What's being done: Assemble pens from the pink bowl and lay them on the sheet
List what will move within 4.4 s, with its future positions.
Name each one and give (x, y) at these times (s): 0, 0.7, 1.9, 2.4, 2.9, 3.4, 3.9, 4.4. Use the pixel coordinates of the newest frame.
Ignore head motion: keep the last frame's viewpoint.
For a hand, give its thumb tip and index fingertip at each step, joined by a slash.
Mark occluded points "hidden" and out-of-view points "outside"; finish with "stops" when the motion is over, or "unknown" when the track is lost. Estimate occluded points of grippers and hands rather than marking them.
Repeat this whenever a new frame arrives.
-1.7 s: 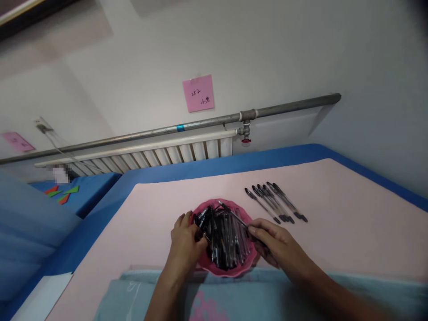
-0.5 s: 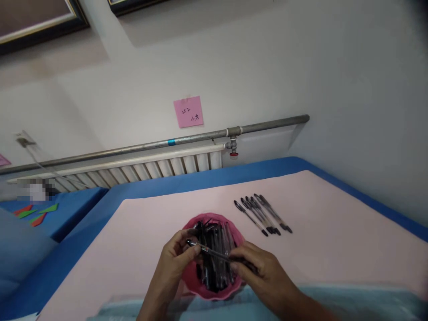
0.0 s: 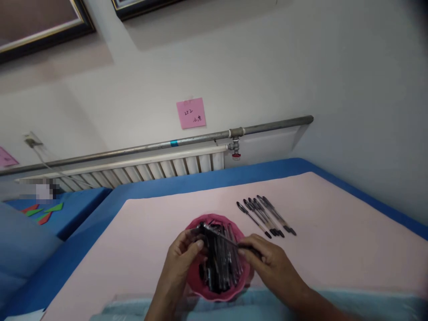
clear pen with black grip: (231, 242) (266, 216) hidden hidden hidden hidden hidden hidden
thin black ink refill: hidden hidden (197, 224) (182, 229) stops
clear pen with black grip: hidden hidden (229, 236) (227, 252) (221, 252) stops
left hand: (203, 240)/(201, 233) (187, 238)/(191, 235) (197, 237)/(198, 245) (194, 232)/(191, 234) (194, 233)/(192, 235) (195, 233)/(195, 235) stops
right hand: (241, 246)/(235, 248) (264, 217)/(259, 216) (236, 242)/(229, 229) (233, 254)/(222, 247) (230, 259)/(218, 251) stops

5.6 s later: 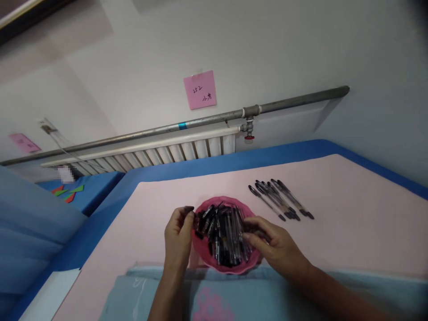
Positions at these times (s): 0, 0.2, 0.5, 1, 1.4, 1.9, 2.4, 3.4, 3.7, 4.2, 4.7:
clear pen with black grip: (241, 225) (243, 223) (242, 223) (242, 223) (241, 224) (257, 220) stops
left hand: (194, 211)/(195, 210) (199, 223)/(204, 223) (202, 238)/(212, 237) (223, 261)/(228, 263) (225, 258)/(229, 260) (236, 240)/(232, 237) (239, 237)/(234, 238) (242, 238)/(235, 239) (241, 238)/(235, 239) (241, 237)/(236, 240) (236, 234)/(234, 238)
right hand: (246, 233)/(240, 224) (246, 231)/(240, 224) (246, 231)/(241, 224) (245, 232)/(240, 224) (244, 232)/(240, 224) (254, 222)/(254, 219) (255, 223)/(253, 220) (249, 224)/(250, 227) (248, 226)/(249, 229) (246, 229)/(246, 225) (244, 227)/(245, 226)

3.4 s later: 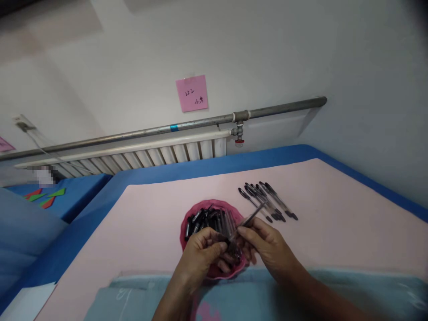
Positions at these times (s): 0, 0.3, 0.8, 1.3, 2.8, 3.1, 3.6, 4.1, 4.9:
clear pen with black grip: (247, 221) (248, 223) (247, 221) (247, 223) (229, 250) (218, 255) (218, 254) (218, 254) (227, 254)
small black pen end plug: (224, 240) (224, 240) (223, 239) (222, 239) (241, 273) hidden hidden hidden (245, 283)
small pen tip cone: hidden hidden hidden hidden (194, 220) (189, 218) (189, 218) (186, 217) (206, 224)
left hand: (231, 241)/(224, 242) (230, 242)/(224, 243) (230, 240)/(225, 243) (224, 238)/(223, 242) (197, 225)/(197, 221) (190, 219)/(189, 217) (191, 220)/(189, 218) (187, 218)/(186, 216) (211, 228)/(209, 225)
right hand: (238, 227)/(238, 230) (237, 228)/(237, 232) (235, 231)/(234, 228) (233, 230)/(233, 228) (225, 250)/(225, 257) (221, 267)/(224, 277) (221, 264)/(224, 275) (222, 265)/(224, 276) (223, 255)/(229, 269)

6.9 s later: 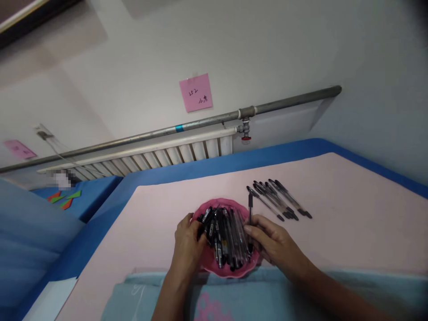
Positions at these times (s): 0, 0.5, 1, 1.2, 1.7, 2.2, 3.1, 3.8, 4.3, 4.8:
clear pen with black grip: (250, 220) (250, 221) (249, 221) (249, 221) (249, 221) (249, 220) (247, 223) (246, 225) (242, 232) (231, 260)
small black pen end plug: (250, 247) (250, 248) (250, 248) (249, 248) (249, 247) (249, 246) (247, 249) (249, 253) (249, 260) hidden
left hand: (201, 231)/(204, 229) (201, 233)/(205, 231) (199, 235)/(205, 229) (196, 238)/(207, 237) (196, 238)/(208, 234) (191, 235)/(203, 234) (202, 230)/(205, 227) (199, 231)/(204, 231) (197, 218)/(198, 217) (198, 219)/(198, 220)
right hand: (243, 225)/(247, 232) (244, 225)/(250, 234) (244, 225)/(247, 233) (243, 225)/(247, 233) (243, 225)/(248, 234) (242, 226)/(247, 234) (242, 228)/(247, 237) (243, 230)/(248, 239) (238, 239)/(242, 248) (232, 268)/(237, 277)

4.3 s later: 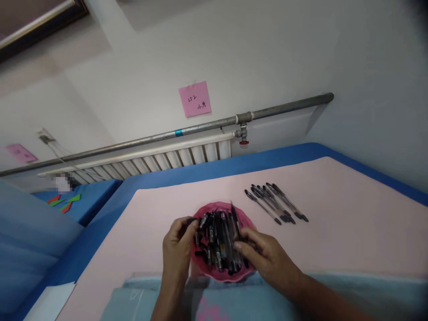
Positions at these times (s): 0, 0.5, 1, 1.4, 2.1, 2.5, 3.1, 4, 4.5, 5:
clear pen with black grip: (239, 235) (229, 264) (229, 265) (228, 264) (230, 266) (230, 267) (230, 263) (231, 268) (240, 252) (238, 250)
small black pen end plug: (246, 263) hidden hidden hidden (250, 296) (251, 297) (250, 295) (249, 298) (254, 278) (251, 275)
small pen tip cone: (195, 220) (197, 223) (199, 226) (200, 227) (207, 229) (207, 229) (209, 230) (210, 234) hidden hidden
left hand: (196, 221)/(197, 221) (197, 223)/(196, 223) (199, 224)/(199, 225) (201, 225)/(200, 226) (209, 227)/(208, 228) (210, 228)/(209, 230) (208, 225)/(212, 226) (211, 229)/(211, 231) (209, 232)/(211, 235) (210, 259)/(215, 241)
right hand: (235, 242)/(239, 251) (229, 271)/(234, 280) (229, 270)/(234, 281) (229, 270)/(235, 280) (227, 269)/(232, 272) (228, 269)/(231, 272) (228, 266)/(232, 271) (228, 268)/(232, 276) (231, 248)/(235, 254) (231, 244)/(235, 250)

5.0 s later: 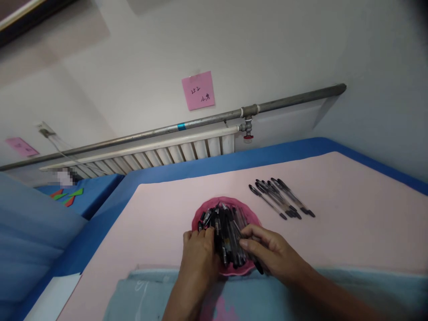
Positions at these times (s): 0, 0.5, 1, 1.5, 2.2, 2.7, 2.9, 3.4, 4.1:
clear pen with black grip: (245, 244) (248, 243) (242, 259) (237, 265) (238, 255) (239, 256) (238, 257) (293, 192) (297, 198)
small black pen end plug: (259, 269) (260, 269) (261, 284) (261, 292) (261, 289) (262, 290) (262, 292) hidden hidden
black and clear pen cap: hidden (209, 235) (200, 222) (203, 221) (214, 221) (216, 222) (216, 223) (277, 173) (286, 186)
left hand: (215, 253)/(220, 235) (218, 243)/(218, 226) (201, 222)/(200, 211) (202, 219)/(201, 212) (215, 224)/(211, 215) (217, 225)/(216, 219) (219, 226)/(218, 220) (213, 223)/(213, 219) (219, 232)/(219, 233)
right hand: (238, 239)/(242, 244) (239, 238)/(242, 243) (238, 257)/(239, 262) (236, 268)/(239, 272) (238, 264)/(238, 266) (240, 263)/(241, 267) (239, 265)/(241, 269) (290, 199)/(287, 203) (262, 221)/(255, 222)

